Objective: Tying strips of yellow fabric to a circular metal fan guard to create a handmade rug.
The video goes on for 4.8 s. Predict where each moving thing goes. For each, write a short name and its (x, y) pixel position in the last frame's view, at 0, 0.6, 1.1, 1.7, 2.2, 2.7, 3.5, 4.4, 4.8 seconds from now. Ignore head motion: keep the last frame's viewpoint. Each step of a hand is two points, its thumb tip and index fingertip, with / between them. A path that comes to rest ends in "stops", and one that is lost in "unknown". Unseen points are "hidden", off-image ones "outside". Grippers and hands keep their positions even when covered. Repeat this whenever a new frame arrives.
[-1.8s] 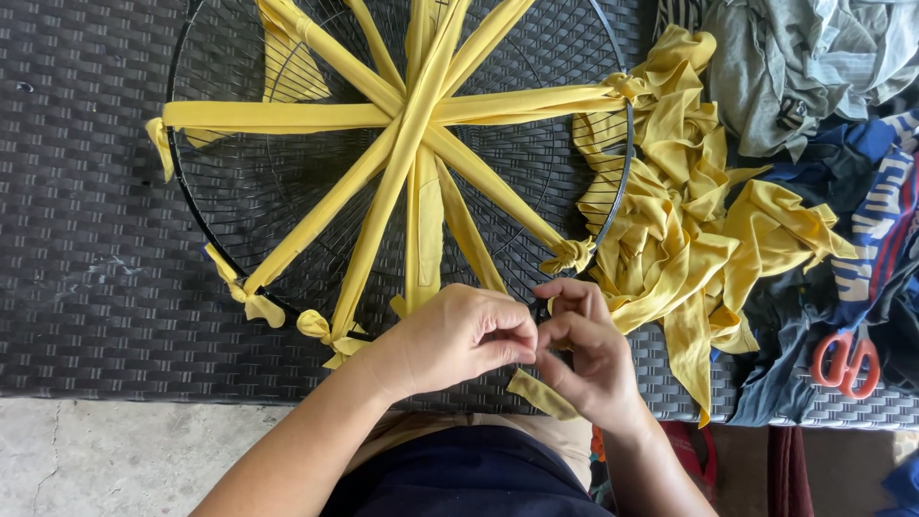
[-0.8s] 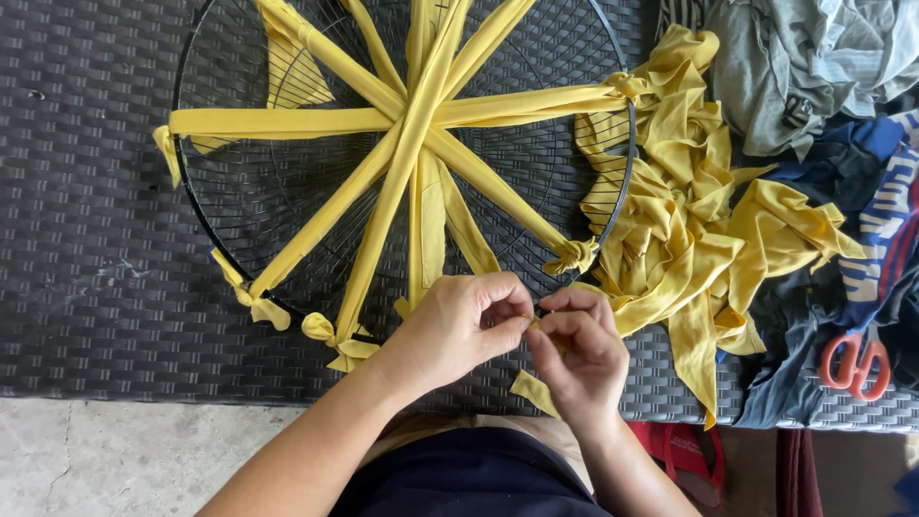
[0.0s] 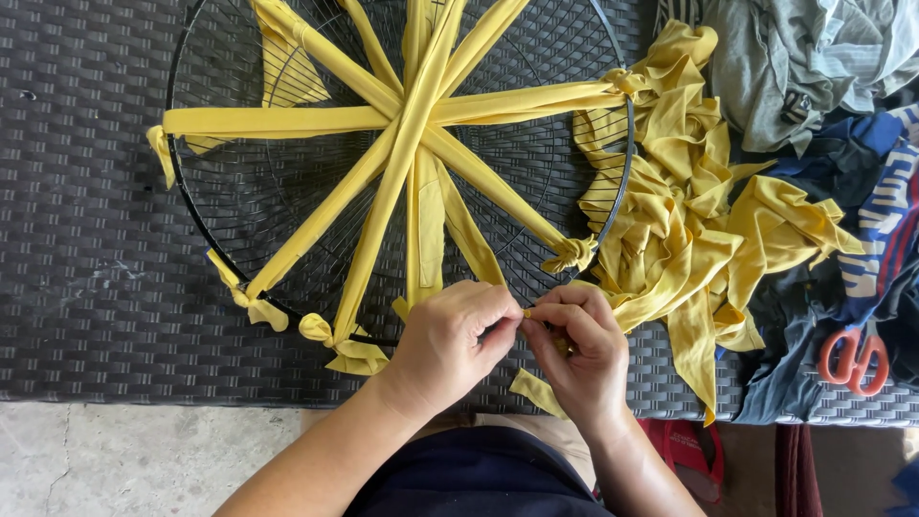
left hand: (519, 317)/(507, 318) (517, 321)/(505, 320) (508, 320)/(516, 305) (517, 315)/(507, 317) (518, 323)/(504, 323) (522, 308)/(506, 311) (519, 343)/(547, 314) (514, 339)/(525, 318) (514, 323)/(509, 316)
right hand: (525, 326)/(535, 315) (523, 333)/(530, 318) (527, 326)/(533, 318) (515, 331)/(528, 321) (520, 331)/(526, 329) (530, 340)/(527, 340) (532, 341)/(532, 336) (532, 347)/(536, 335) (540, 356)/(541, 352)

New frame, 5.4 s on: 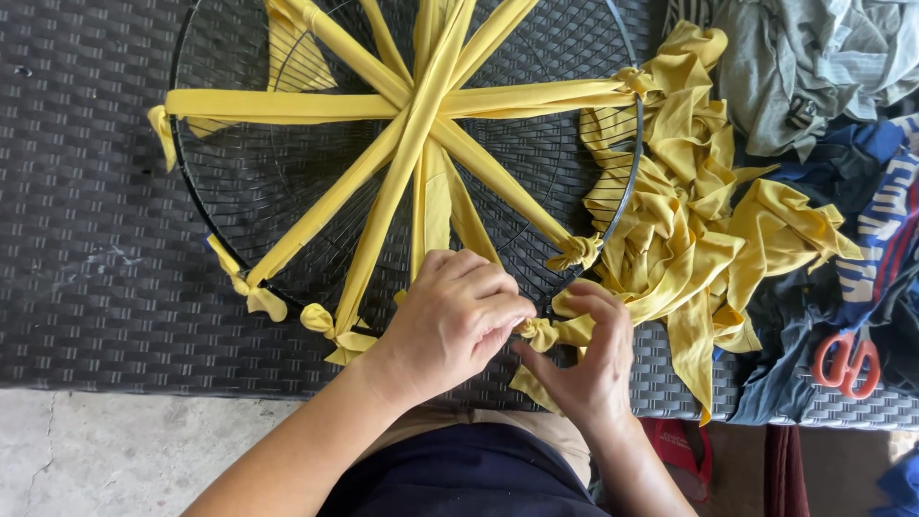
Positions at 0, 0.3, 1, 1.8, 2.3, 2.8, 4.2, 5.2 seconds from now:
round metal fan guard with yellow spokes: (412, 112) (412, 112) (433, 122) (444, 158) (436, 154) (436, 186) (471, 197) (458, 105)
long yellow fabric strip: (470, 225) (475, 231) (496, 243) (536, 208) (529, 172) (535, 150) (484, 195) (495, 120)
left hand: (520, 325)/(525, 314) (460, 271)/(472, 245) outside (286, 69)/(304, 69) (161, 46)/(203, 37) (171, 219)/(197, 261) (320, 317)/(332, 312) (518, 364)/(498, 346)
right hand: (528, 341)/(575, 300) (570, 369)/(575, 350) (546, 319)/(568, 310) (626, 261)/(663, 256) (655, 240)/(679, 213) (720, 136)/(725, 120) (501, 311)/(521, 262) (555, 212)/(555, 210)

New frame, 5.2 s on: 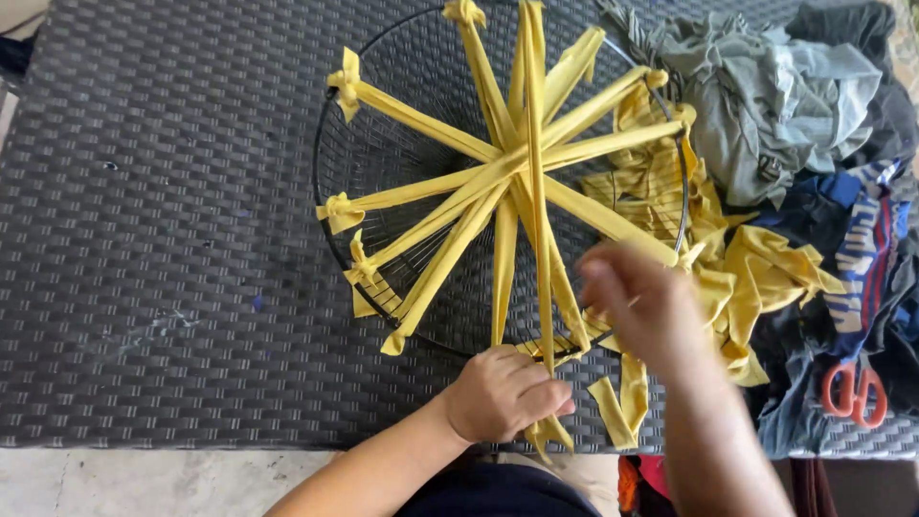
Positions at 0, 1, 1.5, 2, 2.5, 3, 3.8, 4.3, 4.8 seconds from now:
long yellow fabric strip: (537, 187) (512, 220) (505, 213) (506, 216) (505, 202) (526, 215) (533, 260) (514, 239) (507, 236)
left hand: (577, 410)/(555, 394) (514, 400)/(512, 408) (509, 382)/(513, 359) (503, 382)/(511, 364) (525, 370)/(527, 342) (522, 409)/(534, 363) (658, 107)/(656, 88) unknown
right hand: (597, 264)/(595, 263) (489, 396)/(486, 363) (514, 378)/(520, 363) (522, 408)/(538, 399) (510, 432)/(506, 424) (539, 451)/(554, 448) (548, 451)/(569, 443) (541, 436)/(554, 438) (520, 432)/(549, 434)

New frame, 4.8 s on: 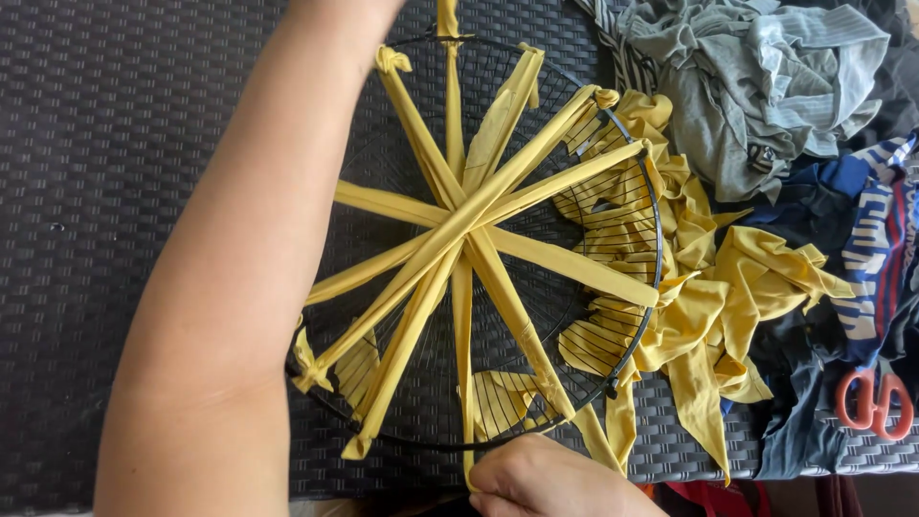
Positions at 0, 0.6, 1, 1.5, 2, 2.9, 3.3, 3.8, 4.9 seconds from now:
long yellow fabric strip: (462, 287) (466, 195) (453, 230) (448, 241) (450, 244) (442, 255) (432, 252) (430, 254) (448, 266)
right hand: (482, 510)/(516, 507) (448, 483)/(469, 502) (453, 489)/(459, 490) (443, 497)/(452, 499) (448, 466)/(441, 455) (444, 409)/(447, 418) (420, 415)/(424, 398) (421, 437)/(398, 426) (503, 416)/(507, 424)

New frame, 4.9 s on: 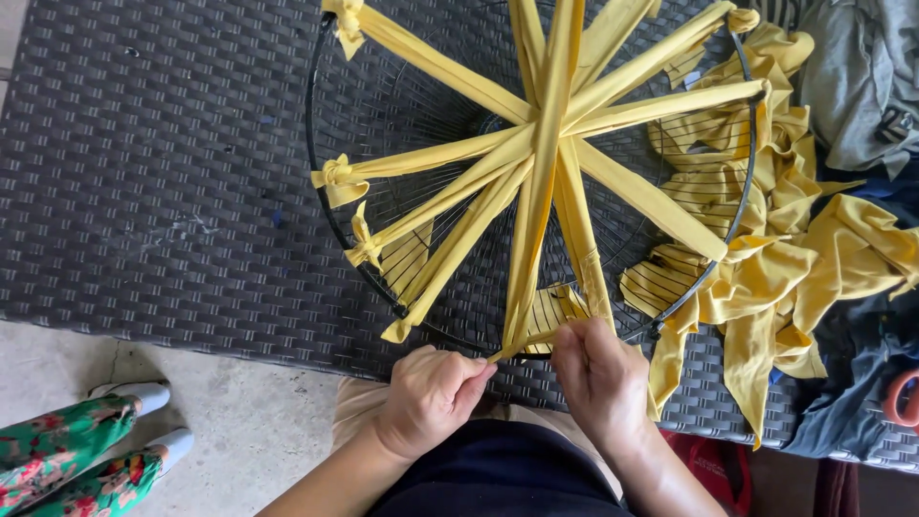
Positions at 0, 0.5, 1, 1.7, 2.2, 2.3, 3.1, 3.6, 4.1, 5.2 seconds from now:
round metal fan guard with yellow spokes: (536, 141) (536, 141) (536, 141) (552, 87) (553, 92) (548, 89) (550, 93) (542, 109) stops
long yellow fabric strip: (543, 165) (535, 168) (534, 168) (544, 145) (543, 144) (540, 145) (541, 145) (539, 155) stops
left hand: (494, 368)/(474, 372) (499, 358)/(481, 367) (493, 366)/(488, 364) (483, 311)/(497, 315) (487, 318)/(494, 309) (485, 317)/(486, 309) (477, 301)/(473, 301) (479, 332)/(494, 351) (506, 350)/(517, 345) (495, 331)/(496, 329)
right hand: (563, 331)/(565, 339) (518, 405)/(515, 398) (500, 400)/(503, 391) (499, 351)/(511, 355) (511, 367)/(528, 372) (507, 359)/(524, 366) (520, 359)/(525, 368) (508, 374)/(515, 378) (500, 378)/(515, 373) (518, 335)/(504, 324)

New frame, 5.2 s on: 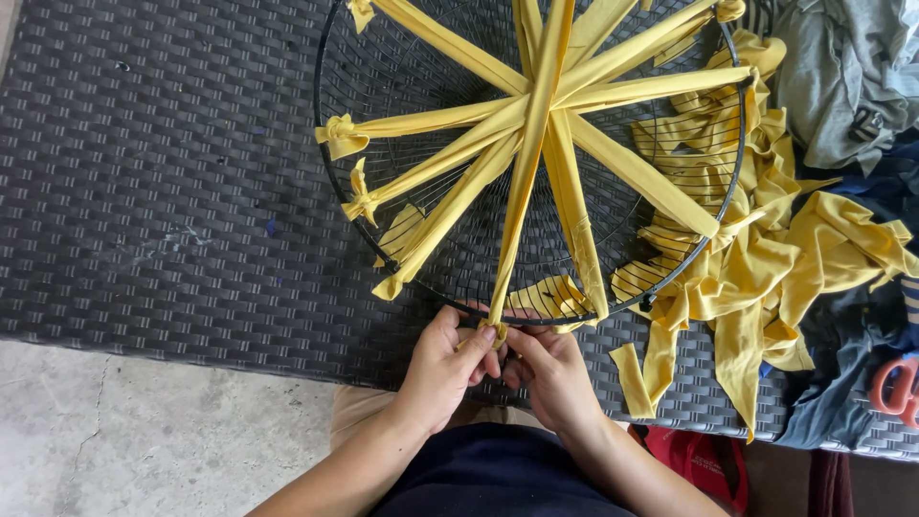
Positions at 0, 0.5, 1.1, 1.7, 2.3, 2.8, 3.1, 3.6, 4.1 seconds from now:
left hand: (491, 327)/(491, 325) (499, 338)/(502, 330) (489, 343)/(495, 339) (495, 341)/(503, 341) (493, 340)/(504, 338) (498, 341)/(510, 334) (500, 341)/(515, 335) (498, 333)/(511, 334) (444, 323)/(465, 323)
right hand: (513, 330)/(499, 321) (505, 343)/(513, 334) (513, 338)/(523, 337) (513, 356)/(513, 346) (526, 359)/(531, 352) (562, 344)/(577, 329) (507, 366)/(530, 351) (550, 391)/(560, 389) (667, 309)/(658, 279)

